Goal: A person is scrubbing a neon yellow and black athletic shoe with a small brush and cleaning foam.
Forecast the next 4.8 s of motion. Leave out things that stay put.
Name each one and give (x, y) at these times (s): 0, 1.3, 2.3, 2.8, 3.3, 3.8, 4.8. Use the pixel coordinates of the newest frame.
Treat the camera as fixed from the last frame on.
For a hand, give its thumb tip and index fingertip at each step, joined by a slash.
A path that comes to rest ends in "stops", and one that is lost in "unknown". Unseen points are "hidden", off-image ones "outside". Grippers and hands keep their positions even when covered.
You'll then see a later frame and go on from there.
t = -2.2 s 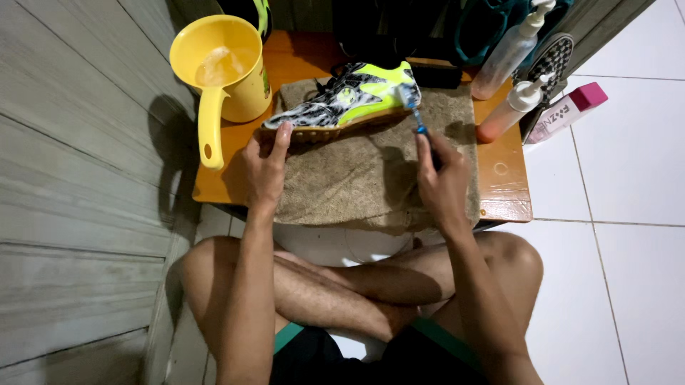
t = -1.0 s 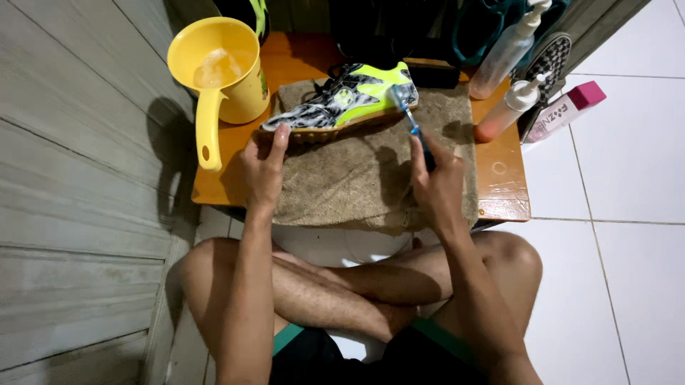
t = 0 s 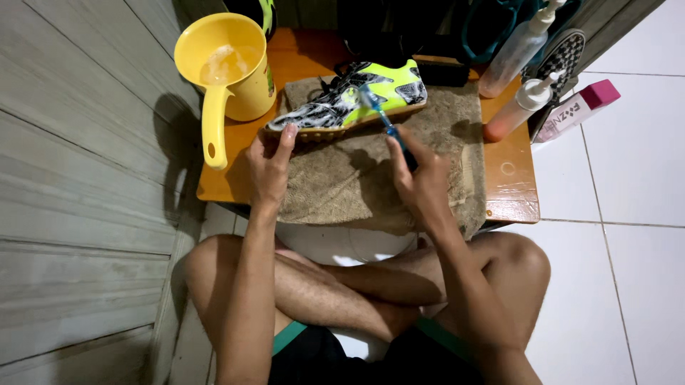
blue toothbrush: (389, 127) (421, 125) (411, 124) (393, 128) (393, 135) (411, 124) (373, 144)
right hand: (396, 140)/(392, 134) (421, 138)/(416, 135) (402, 146)/(397, 135) (390, 148)/(387, 137) (396, 149)/(398, 138) (409, 140)/(411, 129) (374, 162)/(370, 151)

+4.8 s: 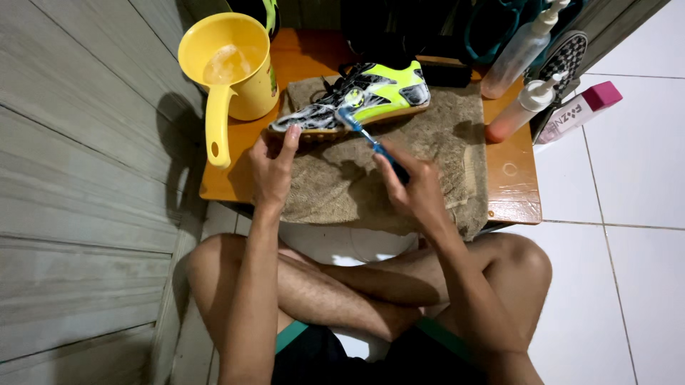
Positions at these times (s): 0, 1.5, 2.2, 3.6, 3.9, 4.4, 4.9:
blue toothbrush: (375, 144) (396, 131) (390, 138) (394, 130) (386, 132) (380, 133) (369, 128)
right hand: (376, 162)/(372, 151) (394, 149)/(391, 140) (391, 154)/(388, 142) (386, 152)/(381, 142) (376, 153)/(378, 141) (372, 154)/(371, 144) (366, 145)/(365, 136)

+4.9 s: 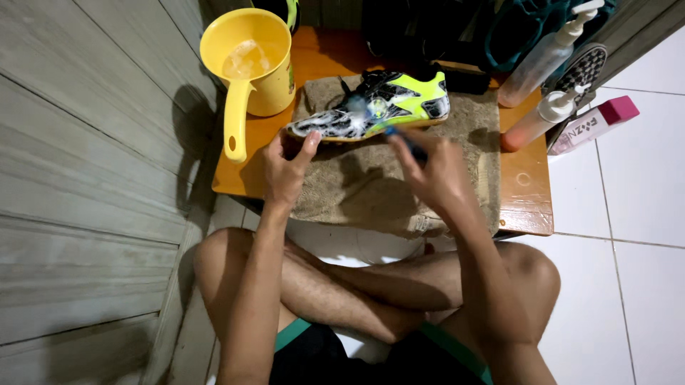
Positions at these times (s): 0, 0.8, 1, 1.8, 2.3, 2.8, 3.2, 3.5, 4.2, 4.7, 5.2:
blue toothbrush: (389, 129) (384, 131) (377, 141) (389, 146) (405, 134) (402, 137) (400, 136) (394, 141) (406, 135) (394, 145) (409, 138)
right hand: (384, 146)/(384, 137) (379, 151)/(378, 140) (369, 164)/(369, 150) (390, 161)/(387, 147) (405, 148)/(404, 138) (392, 159)/(390, 146) (405, 149)/(401, 136) (401, 152)/(398, 139) (396, 157)/(397, 142) (396, 156)/(394, 143) (419, 149)/(414, 142)

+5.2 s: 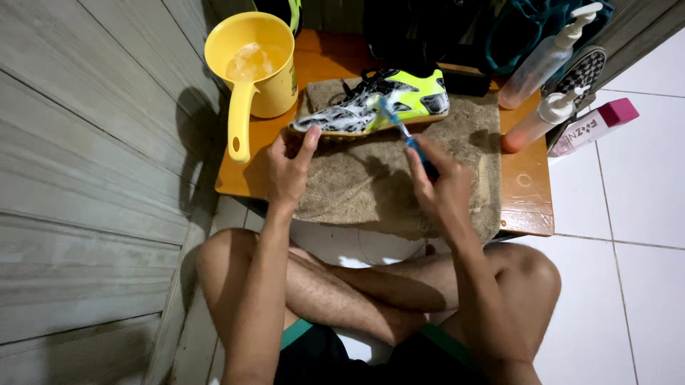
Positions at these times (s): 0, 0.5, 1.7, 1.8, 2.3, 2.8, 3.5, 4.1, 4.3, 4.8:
blue toothbrush: (409, 139) (408, 138) (402, 123) (418, 109) (404, 124) (386, 134) (348, 124) (377, 140) (375, 146) (395, 147)
right hand: (419, 149)/(414, 143) (416, 147)/(411, 142) (403, 133)/(402, 129) (408, 127)/(408, 120) (388, 145)/(388, 139) (382, 152)/(380, 142) (350, 144)/(351, 132) (374, 158)/(373, 144) (377, 162)/(376, 148) (390, 167)/(389, 155)

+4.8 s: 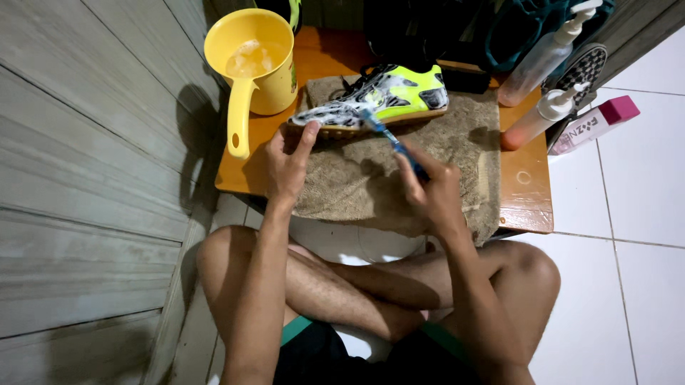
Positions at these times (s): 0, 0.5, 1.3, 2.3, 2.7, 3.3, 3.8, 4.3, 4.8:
blue toothbrush: (396, 144) (423, 134) (398, 139) (393, 131) (413, 125) (437, 114) (426, 103) (411, 112) (407, 110)
right hand: (391, 164)/(390, 152) (413, 152)/(411, 144) (392, 158)/(389, 148) (401, 140)/(403, 135) (404, 145)/(403, 133) (436, 129)/(432, 121) (422, 117)/(428, 107) (400, 131)/(405, 123) (395, 134)/(396, 125)

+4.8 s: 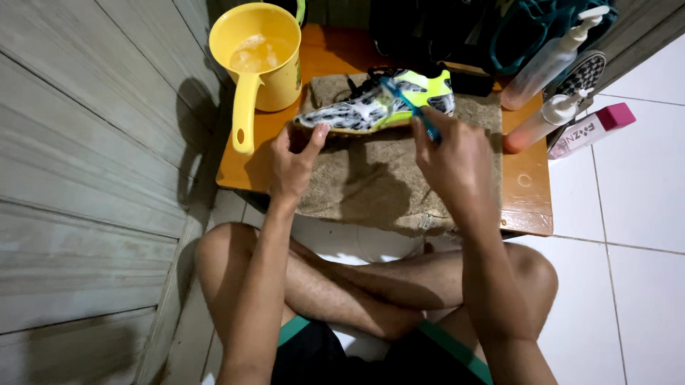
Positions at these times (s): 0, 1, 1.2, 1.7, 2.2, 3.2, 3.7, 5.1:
blue toothbrush: (414, 110) (405, 144) (398, 147) (377, 139) (363, 126) (396, 133) (405, 146) (449, 137)
left hand: (336, 129)/(325, 139) (326, 121)/(319, 136) (328, 120)/(321, 134) (333, 123)/(321, 135) (330, 124)/(313, 146) (331, 121)/(319, 139) (328, 125)/(317, 137) (327, 122)/(323, 126)
right hand: (402, 134)/(402, 125) (393, 161)/(392, 158) (393, 163)/(391, 153) (370, 155)/(371, 145) (359, 146)/(362, 136) (389, 151)/(387, 142) (403, 162)/(400, 152) (447, 148)/(442, 138)

